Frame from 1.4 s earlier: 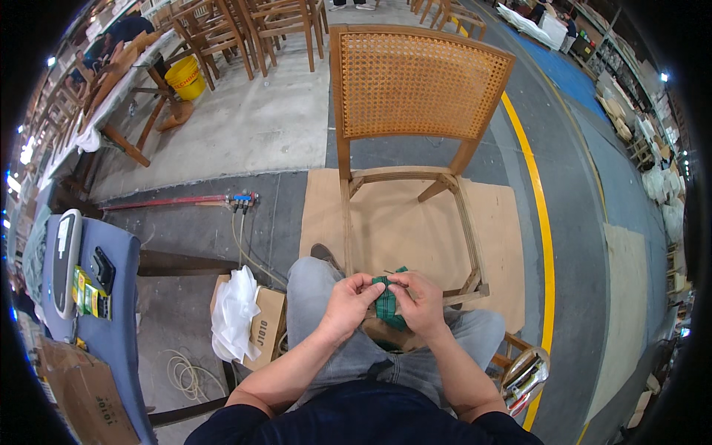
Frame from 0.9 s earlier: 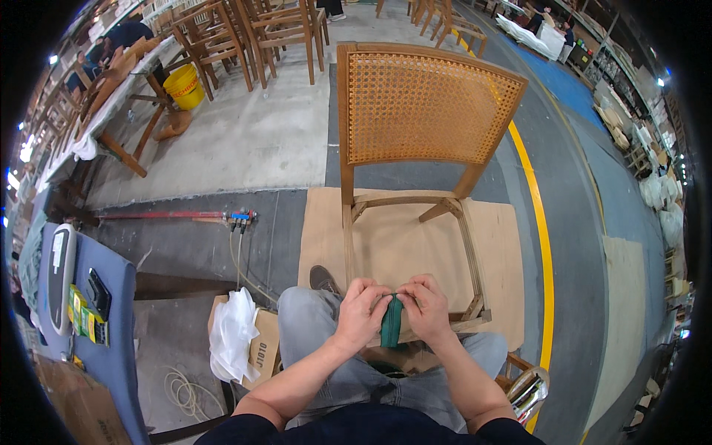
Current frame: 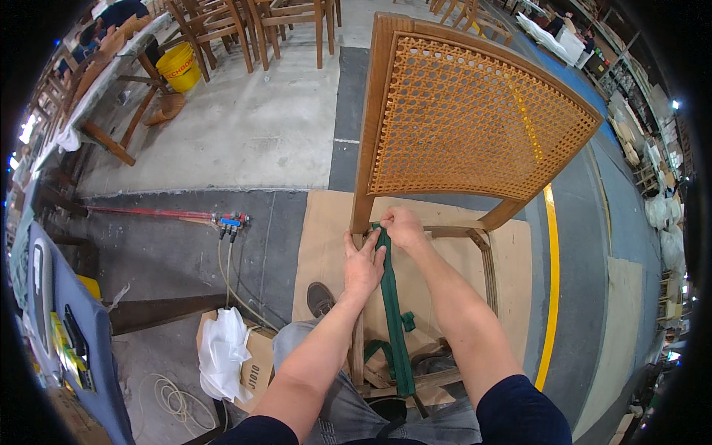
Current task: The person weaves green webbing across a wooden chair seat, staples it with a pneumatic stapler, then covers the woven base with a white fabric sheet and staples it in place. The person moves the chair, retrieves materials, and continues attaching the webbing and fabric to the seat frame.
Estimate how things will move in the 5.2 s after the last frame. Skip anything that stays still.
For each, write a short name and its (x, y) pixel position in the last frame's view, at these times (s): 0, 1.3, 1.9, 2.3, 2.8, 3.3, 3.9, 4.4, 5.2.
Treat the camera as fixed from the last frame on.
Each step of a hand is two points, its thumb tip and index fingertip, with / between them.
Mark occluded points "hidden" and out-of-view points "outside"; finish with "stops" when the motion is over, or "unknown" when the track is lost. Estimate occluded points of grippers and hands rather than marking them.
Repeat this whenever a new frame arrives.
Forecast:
gray pneumatic stapler: hidden (532, 438) (554, 383) (408, 268) (389, 250) (378, 250) (383, 252) (413, 267) (526, 434)
left hand: (383, 248)/(377, 227) (374, 237)/(376, 215) (372, 245)/(370, 226) (381, 245)/(380, 225) (382, 248)/(382, 227) (377, 245)/(378, 232) (378, 245)/(378, 233) (378, 243)/(378, 232) (387, 304)/(379, 297)
right hand: (382, 221)/(383, 221) (525, 432)/(524, 438) (544, 372)/(552, 362) (416, 234)/(418, 238) (395, 225)/(400, 237) (387, 229)/(392, 237) (390, 233)/(395, 239) (419, 241)/(425, 246) (540, 422)/(532, 420)

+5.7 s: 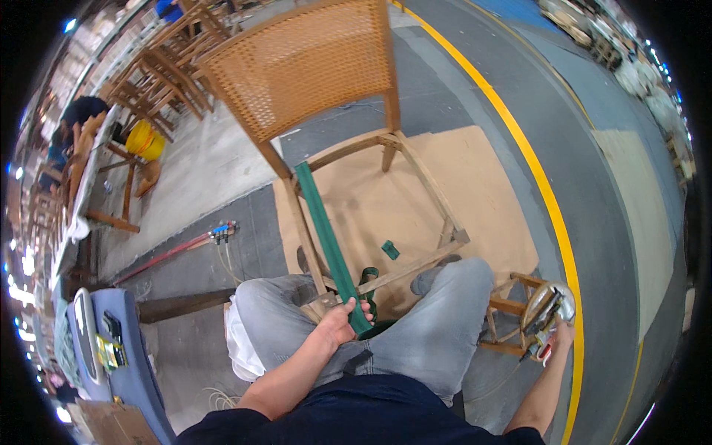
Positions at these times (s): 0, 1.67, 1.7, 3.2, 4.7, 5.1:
green webbing strap: (332, 249) (337, 223) (330, 228) (321, 251) (329, 219) (344, 218)
gray pneumatic stapler: (552, 311) (526, 310) (526, 310) hidden (544, 308) (452, 246)
wooden chair with cane back: (343, 147) (335, 139) (326, 146) (338, 135) stops
left hand: (354, 295)/(366, 301) (374, 275)/(369, 244) (373, 274)/(369, 244) (357, 260)/(360, 270) (356, 246)/(360, 248) (360, 251)/(362, 254)
right hand: (561, 309)/(564, 308) (373, 277)/(377, 277) (376, 274)/(378, 276) (369, 265)/(365, 267) (552, 328)/(560, 328) (516, 280)/(528, 269)

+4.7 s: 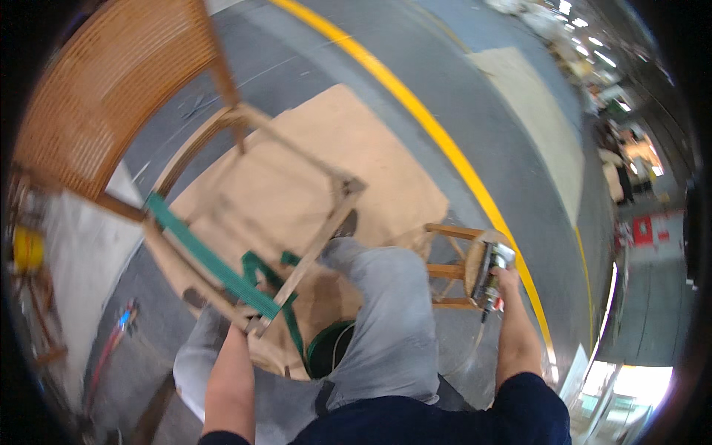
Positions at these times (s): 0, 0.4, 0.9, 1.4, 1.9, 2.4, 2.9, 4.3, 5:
green webbing strap: (214, 263) (228, 251) (235, 240) (237, 237) (241, 238) (226, 243) (224, 271) (218, 274) (210, 283)
gray pneumatic stapler: (493, 273) (434, 305) (266, 350) (266, 352) (264, 362) (331, 356) (296, 349) (434, 311) (486, 274)
left hand: (257, 279)/(261, 278) (263, 280)/(267, 282) (264, 270)/(270, 273) (265, 271)/(270, 268) (264, 274)/(272, 274) (305, 303)/(294, 293) (256, 298)/(270, 296) (270, 305)/(283, 290) (259, 300)/(257, 288)
right hand: (496, 271)/(503, 266) (459, 266)/(466, 245) (298, 313)/(305, 309) (295, 318)/(302, 314) (302, 320)/(310, 321) (337, 309)/(337, 304) (301, 316)/(306, 309) (428, 265)/(429, 261) (493, 249)/(485, 250)

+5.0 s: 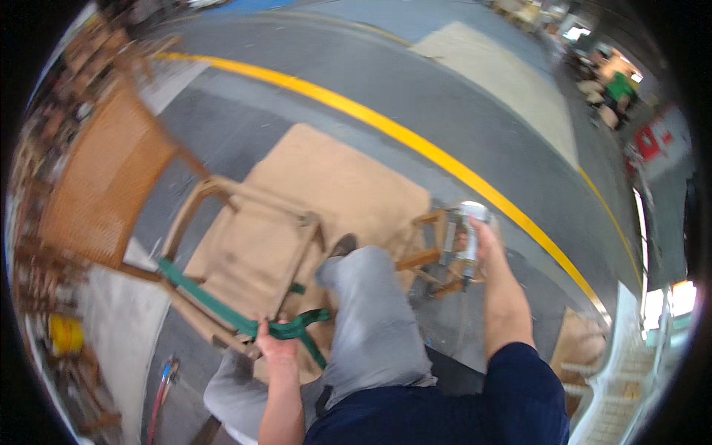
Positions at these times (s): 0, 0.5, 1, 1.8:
green webbing strap: (222, 310) (234, 332) (220, 327) (222, 341)
red-and-white-handled scissors: (498, 247) (498, 247) (512, 251) (300, 347)
left hand: (264, 317)/(263, 308) (278, 347)/(276, 337) (249, 369)/(261, 366) (249, 384)/(256, 372)
right hand: (473, 212)/(469, 217) (504, 233)/(507, 235) (504, 241)/(506, 232) (305, 347)/(290, 341)

